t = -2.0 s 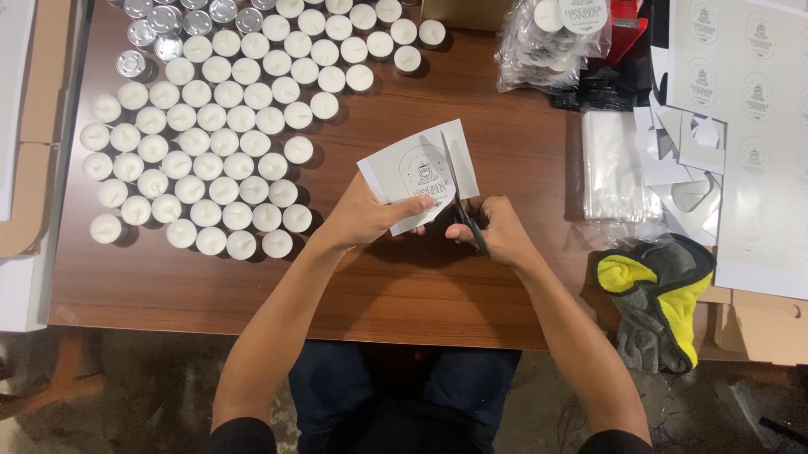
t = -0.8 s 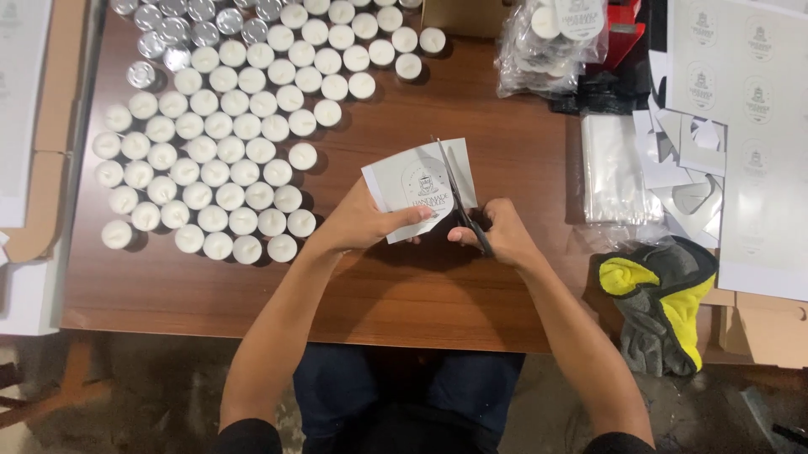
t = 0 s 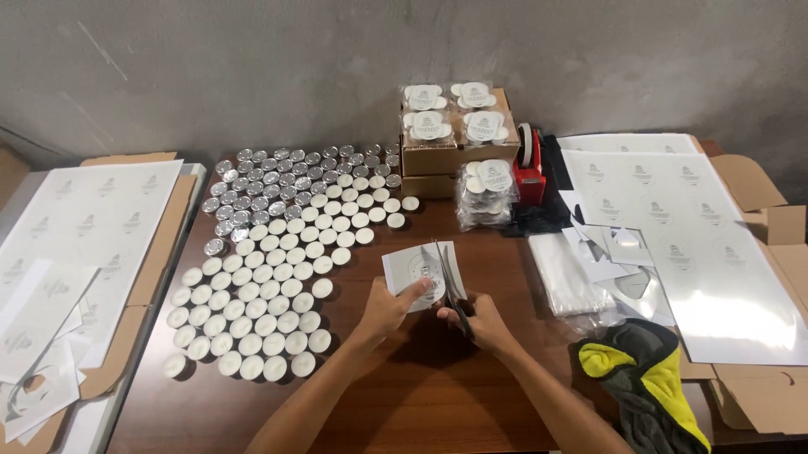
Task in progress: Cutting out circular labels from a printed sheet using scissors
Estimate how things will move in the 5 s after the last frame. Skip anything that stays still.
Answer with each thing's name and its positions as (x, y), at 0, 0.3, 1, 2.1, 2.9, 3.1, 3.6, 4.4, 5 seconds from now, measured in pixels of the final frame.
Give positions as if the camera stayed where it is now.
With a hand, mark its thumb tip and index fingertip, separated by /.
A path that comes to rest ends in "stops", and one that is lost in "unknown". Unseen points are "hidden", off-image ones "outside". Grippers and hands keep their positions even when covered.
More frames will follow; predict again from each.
white printed paper label: (423, 274) (419, 275) (388, 265) (413, 286) (386, 270) (390, 272) (408, 288) stops
left hand: (434, 281)/(427, 277) (432, 282)/(426, 284) (400, 267)/(394, 272) (419, 294)/(416, 290) (393, 275)/(390, 271) (396, 280)/(393, 277) (416, 299)/(415, 293) (416, 300)/(419, 301) (415, 305)/(417, 307)
right hand: (427, 312)/(442, 319) (425, 311)/(443, 318) (434, 325)/(454, 342) (435, 324)/(453, 331) (449, 333)/(468, 339) (447, 331)/(466, 339) (442, 329)/(460, 334) (447, 338)/(469, 333) (448, 338)/(473, 333)

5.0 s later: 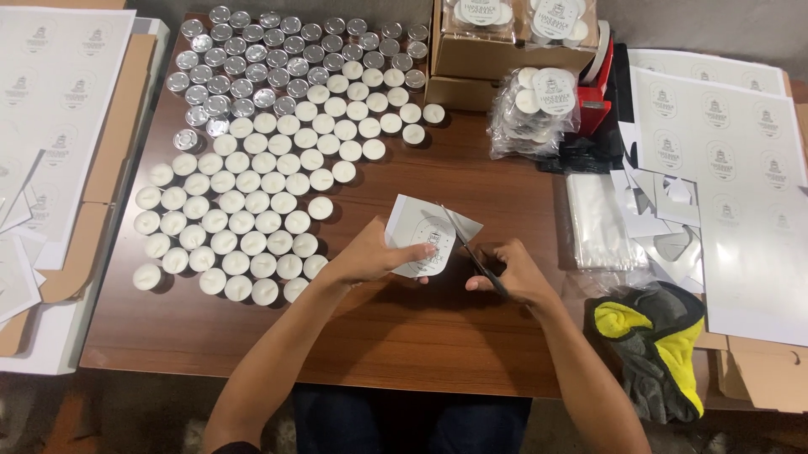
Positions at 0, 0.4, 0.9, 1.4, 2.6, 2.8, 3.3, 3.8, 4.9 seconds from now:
black-handled scissors: (473, 255) (471, 257) (473, 261) (473, 265) (463, 256) (464, 257) (465, 257) (464, 258) (460, 265)
white printed paper label: (428, 237) (425, 239) (423, 244) (419, 247) (412, 219) (413, 220) (412, 221) (412, 224) (411, 234)
left hand: (435, 253)/(434, 252) (433, 257)/(430, 254) (430, 263)/(425, 257) (433, 267)/(413, 264) (439, 228)/(429, 210) (440, 230)/(431, 211) (442, 236)/(434, 214) (439, 241)/(436, 221) (430, 255)/(431, 237)
right hand: (461, 285)/(488, 281) (462, 286)/(489, 283) (461, 292)/(484, 285) (461, 295)/(484, 287) (442, 280)/(466, 280) (443, 281)/(468, 281) (447, 284)/(469, 282) (447, 288)/(469, 284) (444, 292)/(468, 290)

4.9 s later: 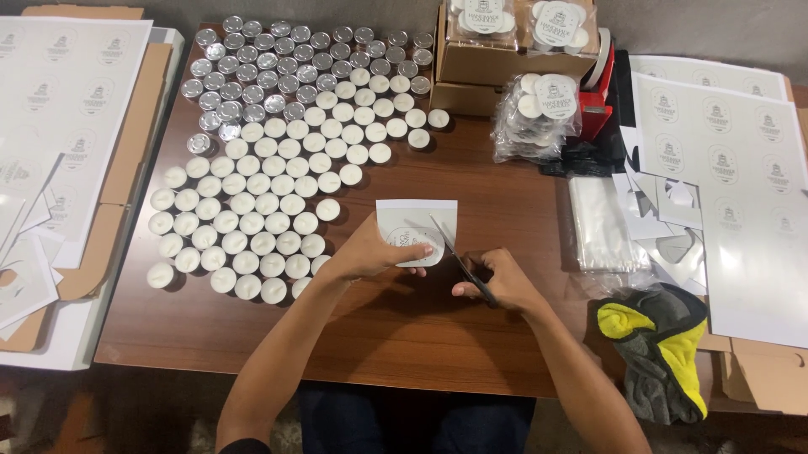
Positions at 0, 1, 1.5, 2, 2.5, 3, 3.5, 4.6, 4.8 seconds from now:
white printed paper label: (417, 235) (423, 214) (425, 214) (425, 214) (425, 216) (424, 218) (424, 219) (424, 228) (422, 227)
left hand: (435, 254)/(436, 238) (445, 229)/(442, 234) (444, 232)/(442, 236) (445, 234)/(444, 235) (446, 236)/(444, 234) (446, 236)/(444, 237) (444, 240)/(442, 242) (435, 247)/(434, 252) (433, 247)/(434, 257)

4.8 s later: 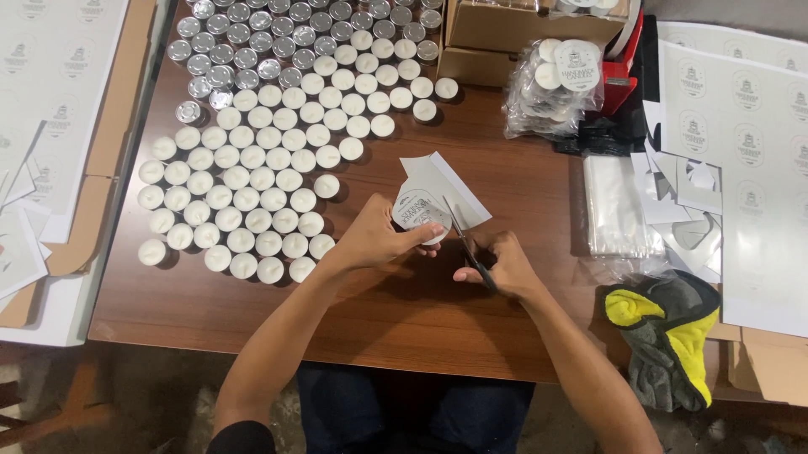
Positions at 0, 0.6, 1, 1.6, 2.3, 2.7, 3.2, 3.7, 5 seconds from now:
white printed paper label: (428, 207) (427, 201) (427, 189) (429, 192) (432, 202) (435, 204) (436, 206) (436, 213) (439, 226)
left hand: (440, 229)/(440, 239) (439, 231)/(439, 235) (445, 201)/(443, 206) (446, 206)/(445, 213) (451, 211)/(448, 225) (455, 215)/(453, 229) (459, 218)/(457, 230) (440, 200)/(437, 214) (447, 212)/(444, 226)

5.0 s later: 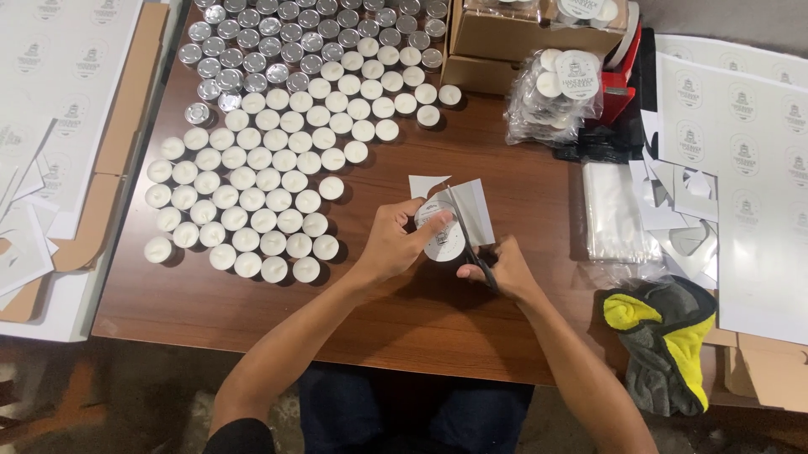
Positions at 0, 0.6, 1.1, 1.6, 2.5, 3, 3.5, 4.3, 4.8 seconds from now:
white printed paper label: (442, 228) (441, 232) (435, 230) (439, 235) (440, 236) (438, 237) (442, 224) (407, 200) (422, 218)
left hand: (450, 215)/(447, 228) (447, 219)/(441, 230) (445, 219)/(443, 223) (446, 227)/(447, 229) (448, 227)/(449, 228) (445, 227)/(447, 226) (457, 221)/(452, 222) (418, 186)/(418, 194) (441, 212)/(437, 220)

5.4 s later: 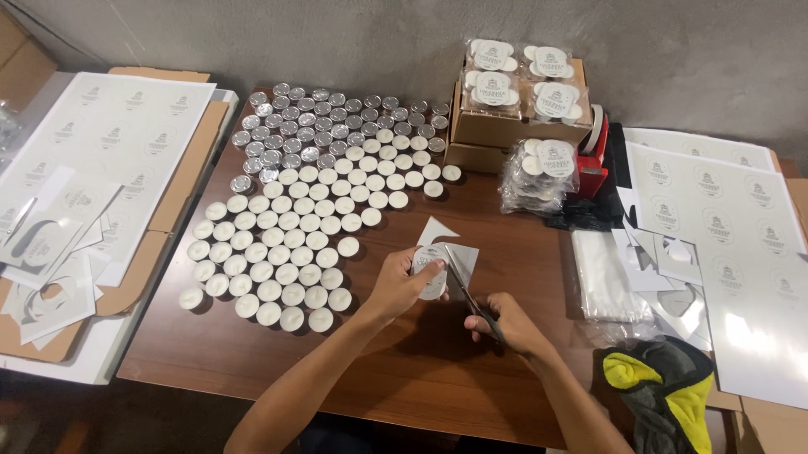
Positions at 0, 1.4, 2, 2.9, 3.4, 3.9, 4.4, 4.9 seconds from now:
white printed paper label: (432, 271) (438, 280) (436, 284) (430, 290) (434, 290) (432, 294) (439, 275) (435, 276)
left hand: (447, 264)/(447, 270) (452, 275)/(453, 279) (448, 281)/(450, 281) (442, 293)/(442, 294) (445, 292)/(447, 291) (442, 298)/(441, 298) (455, 272)/(455, 276) (450, 275)/(452, 280)
right hand: (457, 321)/(473, 331) (457, 326)/(478, 327) (463, 325)/(485, 323) (459, 331)/(485, 323) (460, 329)/(484, 324) (460, 333)/(483, 326) (458, 319)/(485, 319) (459, 326)/(484, 326)

